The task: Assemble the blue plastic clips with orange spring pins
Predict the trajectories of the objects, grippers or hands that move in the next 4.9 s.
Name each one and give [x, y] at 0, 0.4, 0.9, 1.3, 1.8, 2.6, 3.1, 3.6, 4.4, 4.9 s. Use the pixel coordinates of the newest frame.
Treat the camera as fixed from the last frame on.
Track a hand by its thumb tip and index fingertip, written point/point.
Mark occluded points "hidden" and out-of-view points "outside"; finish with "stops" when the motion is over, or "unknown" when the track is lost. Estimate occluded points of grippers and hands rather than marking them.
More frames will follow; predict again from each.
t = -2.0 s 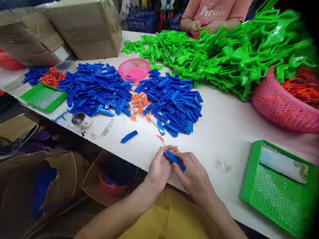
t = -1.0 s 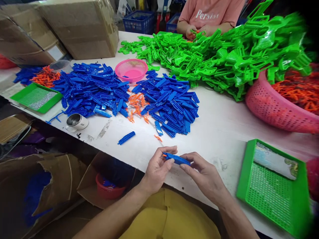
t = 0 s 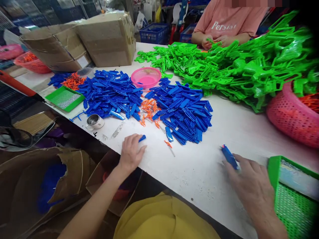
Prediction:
blue plastic clip body: [141, 139] [142, 145] [149, 155] [147, 154] [171, 166] [176, 168] [175, 166] [174, 143] [170, 152] [171, 154]
orange spring pin: [169, 145] [167, 145] [172, 154] [172, 153] [176, 160] [178, 162] [178, 161] [178, 123] [171, 152] [171, 153]
left hand: [146, 146]/[144, 137] [143, 148]/[143, 144] [150, 155]/[149, 150] [147, 149]/[143, 149] [178, 158]/[175, 159] [180, 160]/[176, 163] [178, 156]/[175, 160] [171, 131]/[170, 134] [165, 139]/[175, 142] [173, 145]/[173, 141]
right hand: [227, 161]/[230, 156] [170, 147]/[171, 148] [178, 156]/[178, 154] [177, 156]/[178, 158] [181, 164]/[181, 164] [184, 166]/[184, 167] [184, 163]/[183, 163] [182, 129]/[182, 130] [176, 157]/[175, 158] [176, 158]/[174, 159]

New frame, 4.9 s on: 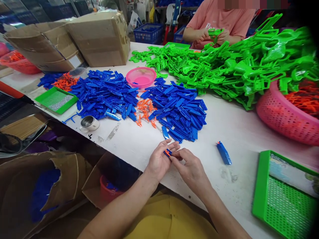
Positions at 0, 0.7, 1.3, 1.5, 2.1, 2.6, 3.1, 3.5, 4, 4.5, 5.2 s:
blue plastic clip body: [168, 153] [169, 158] [151, 156] [150, 159] [164, 159] [173, 160] [174, 160] [178, 161] [180, 162] [220, 159] [224, 160]
orange spring pin: [167, 153] [164, 154] [147, 154] [146, 158] [161, 156] hidden hidden hidden hidden hidden hidden
blue plastic clip cover: [165, 133] [165, 133] [167, 141] [167, 157] [174, 161] [174, 159] [175, 160] [179, 160] [181, 161] hidden hidden
blue plastic clip cover: hidden hidden hidden hidden hidden hidden hidden [176, 137] [176, 137] [176, 137] [178, 146]
left hand: [170, 145]/[170, 140] [166, 149]/[164, 142] [147, 150]/[150, 147] [146, 152]/[148, 150] [153, 148]/[164, 149] [160, 149]/[171, 149] [173, 155]/[175, 153] [176, 162]/[178, 154] [179, 159]/[177, 161] [157, 137]/[159, 132] [151, 143]/[156, 140]
right hand: [173, 157]/[171, 159] [172, 162]/[170, 160] [173, 155]/[165, 150] [175, 160]/[165, 155] [180, 166]/[177, 159] [177, 166]/[175, 158] [178, 167]/[176, 158] [185, 167]/[181, 163] [188, 165]/[184, 166] [225, 161]/[227, 160] [187, 150]/[184, 148]

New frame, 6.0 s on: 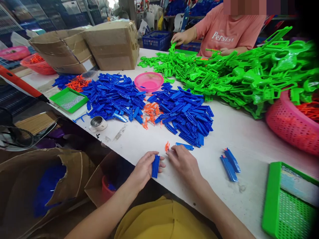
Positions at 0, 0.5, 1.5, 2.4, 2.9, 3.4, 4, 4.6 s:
small white metal cup: [98, 124] [98, 124] [98, 124] [98, 124] [98, 124] [98, 124] [97, 125] [116, 134]
blue plastic clip cover: [156, 166] [160, 163] [186, 169] [198, 157] stops
orange spring pin: [168, 147] [181, 154] [203, 170] [200, 181] [195, 179] [188, 165] stops
blue plastic clip body: [120, 118] [120, 118] [120, 118] [120, 118] [120, 117] [130, 135] stops
left hand: [157, 154]/[158, 154] [160, 158]/[160, 150] [191, 164]/[186, 160] [197, 155]/[198, 150] [126, 126]/[130, 118] [109, 137]/[108, 128] [97, 132]/[96, 134] [111, 143]/[112, 145]
right hand: [170, 151]/[171, 152] [185, 158]/[185, 160] [212, 177]/[210, 178] [208, 182]/[204, 178] [202, 186]/[197, 179] [191, 171]/[190, 166] [190, 171]/[190, 166] [193, 171]/[193, 168]

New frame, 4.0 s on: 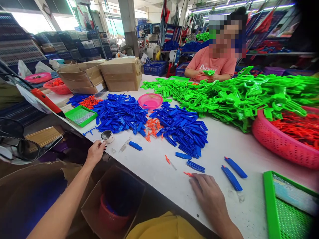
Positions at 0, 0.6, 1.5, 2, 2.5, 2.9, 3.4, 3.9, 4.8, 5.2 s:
small white metal cup: [107, 137] [126, 144] hidden hidden [163, 201] [116, 146] [111, 139] [113, 138] stops
blue plastic clip body: [136, 146] [136, 146] [136, 146] [136, 146] [136, 146] [136, 146] [136, 146] [138, 145] [168, 174] [177, 175]
left hand: [106, 143]/[105, 145] [120, 152]/[121, 155] unknown
right hand: [192, 180]/[191, 175] [194, 180]/[194, 177] [195, 178]/[194, 176] [194, 178]/[195, 176] [194, 179]/[196, 176] [193, 180]/[195, 177] [194, 179]/[195, 176] [198, 181]/[197, 176] [198, 180]/[196, 178] [198, 181]/[197, 180]

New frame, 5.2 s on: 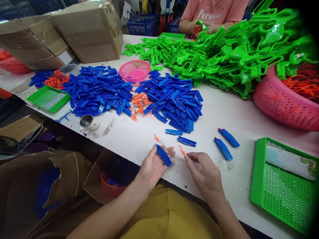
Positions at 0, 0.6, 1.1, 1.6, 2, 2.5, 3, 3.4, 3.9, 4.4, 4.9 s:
blue plastic clip cover: [187, 141] [187, 141] [187, 141] [187, 141] [187, 141] [188, 153] [182, 159] [175, 159] [177, 159] [181, 163] [183, 162]
orange spring pin: [183, 152] [164, 152] [165, 152] [165, 152] [162, 152] [162, 153] [165, 155] hidden hidden hidden hidden
blue plastic clip body: [163, 155] [165, 152] [166, 152] [167, 152] [168, 158] [166, 156] [171, 159] [174, 160] [176, 159] [180, 163] [182, 162]
left hand: [156, 145]/[164, 147] [161, 146]/[169, 146] [162, 147]/[170, 146] [171, 152]/[172, 149] [166, 150]/[168, 149] [161, 149]/[166, 147] [168, 152]/[171, 150] [165, 151]/[175, 149] [174, 156]/[179, 151] [178, 162]/[178, 161] [180, 159]/[175, 151]
right hand: [186, 158]/[185, 157] [169, 157]/[168, 158] [170, 157]/[169, 158] [172, 158]/[170, 161] [179, 153]/[177, 150] [189, 154]/[191, 147] [182, 160]/[181, 154] [177, 163]/[174, 156] [177, 163]/[176, 154] [185, 167]/[183, 165] [186, 166]/[186, 160]

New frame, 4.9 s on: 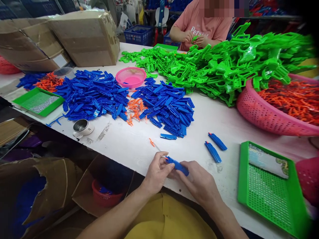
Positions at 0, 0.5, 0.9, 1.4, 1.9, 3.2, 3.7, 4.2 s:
blue plastic clip cover: [168, 137] [168, 137] [174, 148] [179, 147] stops
orange spring pin: [153, 143] [153, 143] [153, 143] [154, 148] [164, 164] [171, 162] [163, 154] [162, 151]
blue plastic clip body: [177, 166] [206, 156] stops
orange spring pin: hidden hidden [132, 125] [137, 138] [146, 149] stops
blue plastic clip body: hidden hidden hidden hidden hidden [132, 130] [161, 156] [163, 153]
left hand: [175, 163]/[170, 155] [135, 141]/[138, 135] [129, 130]/[135, 125] [127, 138]/[133, 132] [140, 143]/[144, 138] [137, 133]/[139, 128] [157, 146]/[163, 145] [159, 146]/[165, 146]
right hand: [181, 170]/[181, 164] [176, 147]/[173, 140] [172, 149]/[171, 146] [159, 149]/[159, 152] [169, 167]/[168, 166] [175, 165]/[174, 165] [166, 158]/[165, 157] [167, 157]/[166, 158]

